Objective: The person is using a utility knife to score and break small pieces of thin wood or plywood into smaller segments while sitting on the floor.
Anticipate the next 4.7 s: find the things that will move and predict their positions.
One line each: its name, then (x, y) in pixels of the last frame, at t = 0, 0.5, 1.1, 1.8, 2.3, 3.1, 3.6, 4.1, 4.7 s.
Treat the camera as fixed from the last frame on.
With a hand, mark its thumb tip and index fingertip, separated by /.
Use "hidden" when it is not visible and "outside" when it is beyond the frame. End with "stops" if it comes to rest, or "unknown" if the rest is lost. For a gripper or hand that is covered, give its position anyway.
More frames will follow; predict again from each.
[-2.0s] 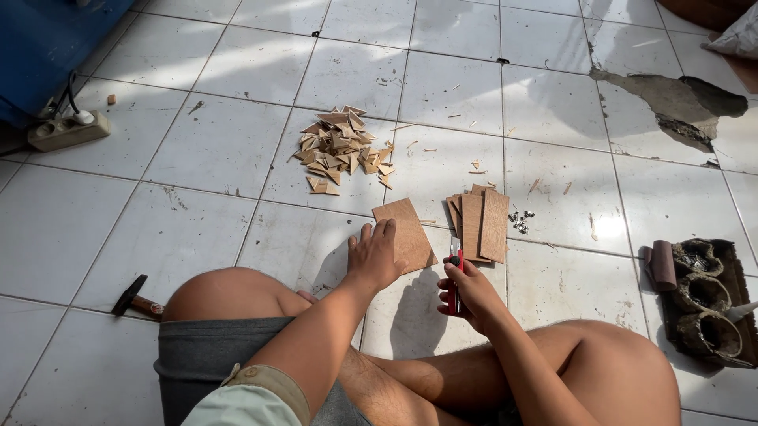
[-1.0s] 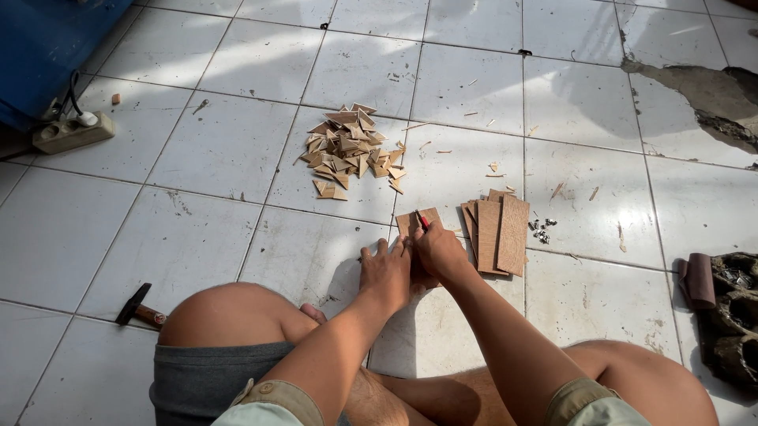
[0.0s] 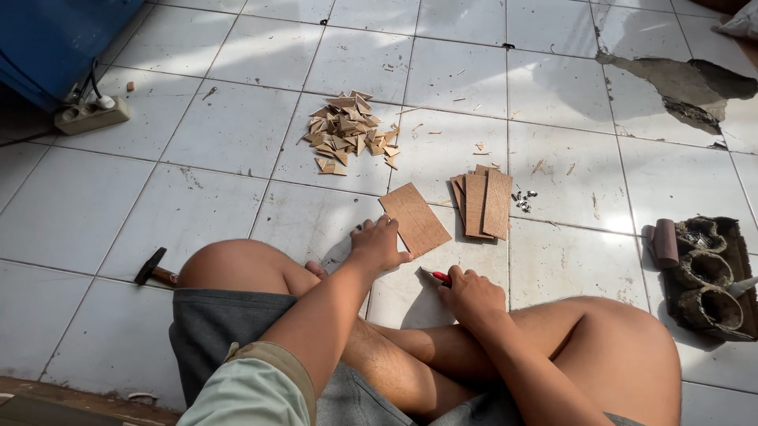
red utility knife: (439, 278) (447, 295) stops
thin plywood sheet: (415, 219) (411, 210) (423, 193) (413, 195) hidden hidden hidden hidden (412, 228)
stack of plywood strips: (482, 204) (482, 204) (482, 204) (482, 204) (470, 198) (372, 206) (269, 225) (284, 228) (285, 231)
plywood strip: hidden hidden hidden (437, 199) (467, 184) (372, 204) (270, 220) (284, 223) (285, 228)
left hand: (409, 253)/(392, 223) (412, 226)/(386, 232) (417, 216)/(411, 208) (412, 199)/(421, 211) (410, 190)/(416, 205) (407, 171)/(407, 175) (356, 139)/(362, 143) (360, 146)/(367, 152) (411, 243)/(405, 219)
right hand: (445, 287)/(457, 281) (432, 246)/(445, 216) (427, 218)/(430, 233) (441, 207)/(437, 220) (474, 198)/(467, 210) (393, 238)/(391, 204) (290, 243)/(293, 219) (316, 230)/(326, 218) (426, 263)/(430, 235)

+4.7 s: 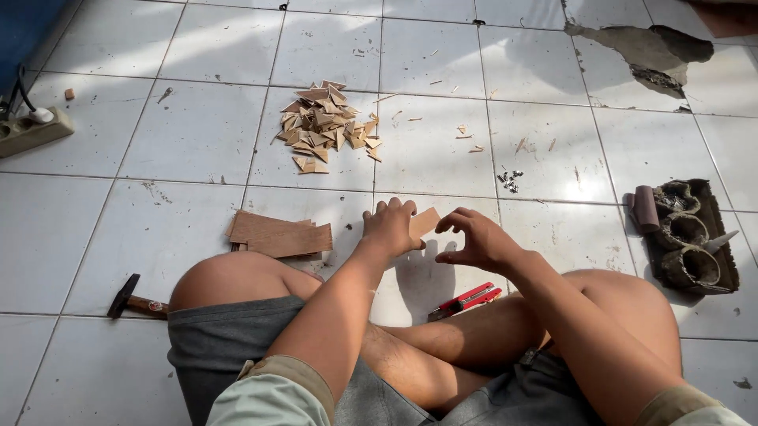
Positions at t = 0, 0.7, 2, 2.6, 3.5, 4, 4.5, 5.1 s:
red utility knife: (465, 301) (470, 232) (446, 236) (484, 223) (475, 214) (477, 208) (441, 219) (449, 257)
thin plywood sheet: (419, 225) (424, 217) (425, 215) (433, 245) (424, 232) (423, 222) (430, 220) (429, 226)
small plywood square: hidden hidden hidden (484, 239) (489, 210) (491, 191) stops
left hand: (421, 240)/(411, 216) (406, 233)/(416, 222) (417, 226)/(411, 228) (443, 237)/(442, 236) (422, 240)/(423, 225) (413, 245)/(417, 217) (414, 236)/(414, 234) (418, 236)/(417, 232)
right hand: (440, 261)/(440, 231) (454, 239)/(457, 239) (439, 250)/(451, 263) (464, 234)/(462, 234) (445, 223)/(453, 214) (461, 210)/(458, 223) (434, 232)/(442, 244) (443, 268)/(456, 280)

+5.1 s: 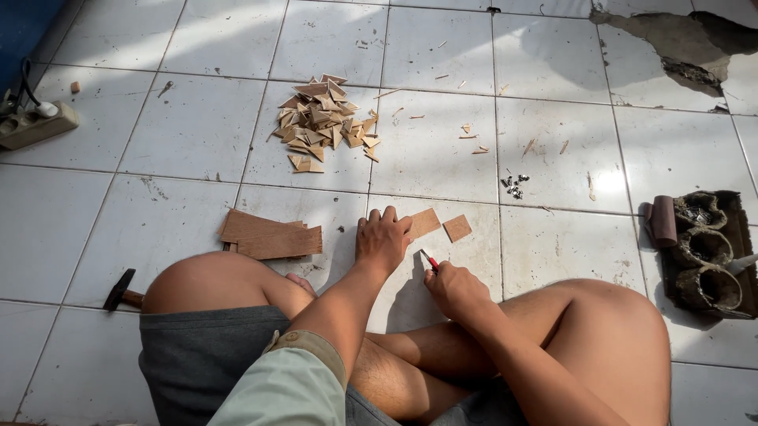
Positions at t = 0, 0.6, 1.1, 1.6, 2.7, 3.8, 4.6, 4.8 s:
red utility knife: (432, 264) (463, 232) (455, 219) (487, 210) (440, 230) (431, 224) (424, 269) (439, 248)
thin plywood sheet: (418, 225) (424, 259) (404, 233) (402, 227) (408, 232) (408, 221) (405, 223) (404, 227)
small plywood square: hidden (445, 251) (439, 234) (452, 229) stops
left hand: (406, 235)/(405, 231) (431, 250)/(434, 248) (399, 230)/(399, 232) (396, 231)/(401, 216) (394, 235)/(395, 235) (401, 234)/(395, 226) (398, 233)/(395, 229) (399, 236)/(394, 220)
right hand: (430, 271)/(444, 281) (446, 240)/(441, 234) (438, 230)/(449, 229) (470, 216)/(471, 212) (431, 231)/(435, 248) (423, 229)/(431, 244) (422, 279)/(438, 288) (427, 258)/(439, 264)

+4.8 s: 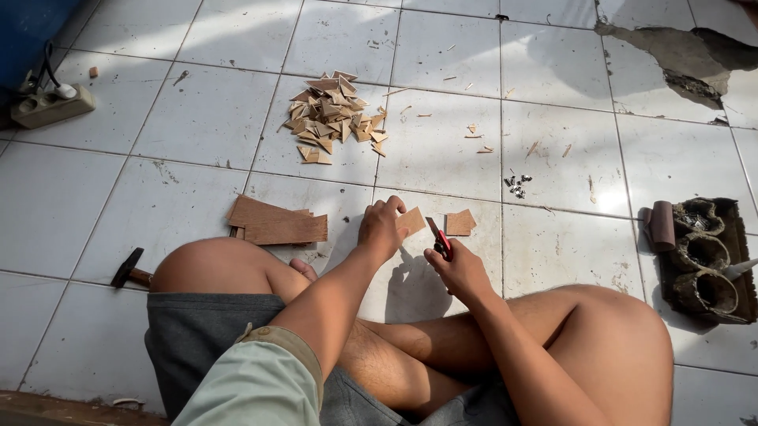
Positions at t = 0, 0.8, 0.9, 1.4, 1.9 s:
red utility knife: (442, 243) (451, 224) (446, 225) (497, 214) (478, 214)
small plywood square: hidden hidden (435, 231) (473, 212) hidden
left hand: (404, 231)/(399, 215) (420, 229)/(423, 224) (413, 224)/(416, 225) (405, 224)/(408, 226) (399, 224)/(399, 217)
right hand: (430, 250)/(441, 258) (424, 233)/(442, 249) (424, 239)/(436, 245) (465, 213)/(480, 211) (446, 215)/(455, 198)

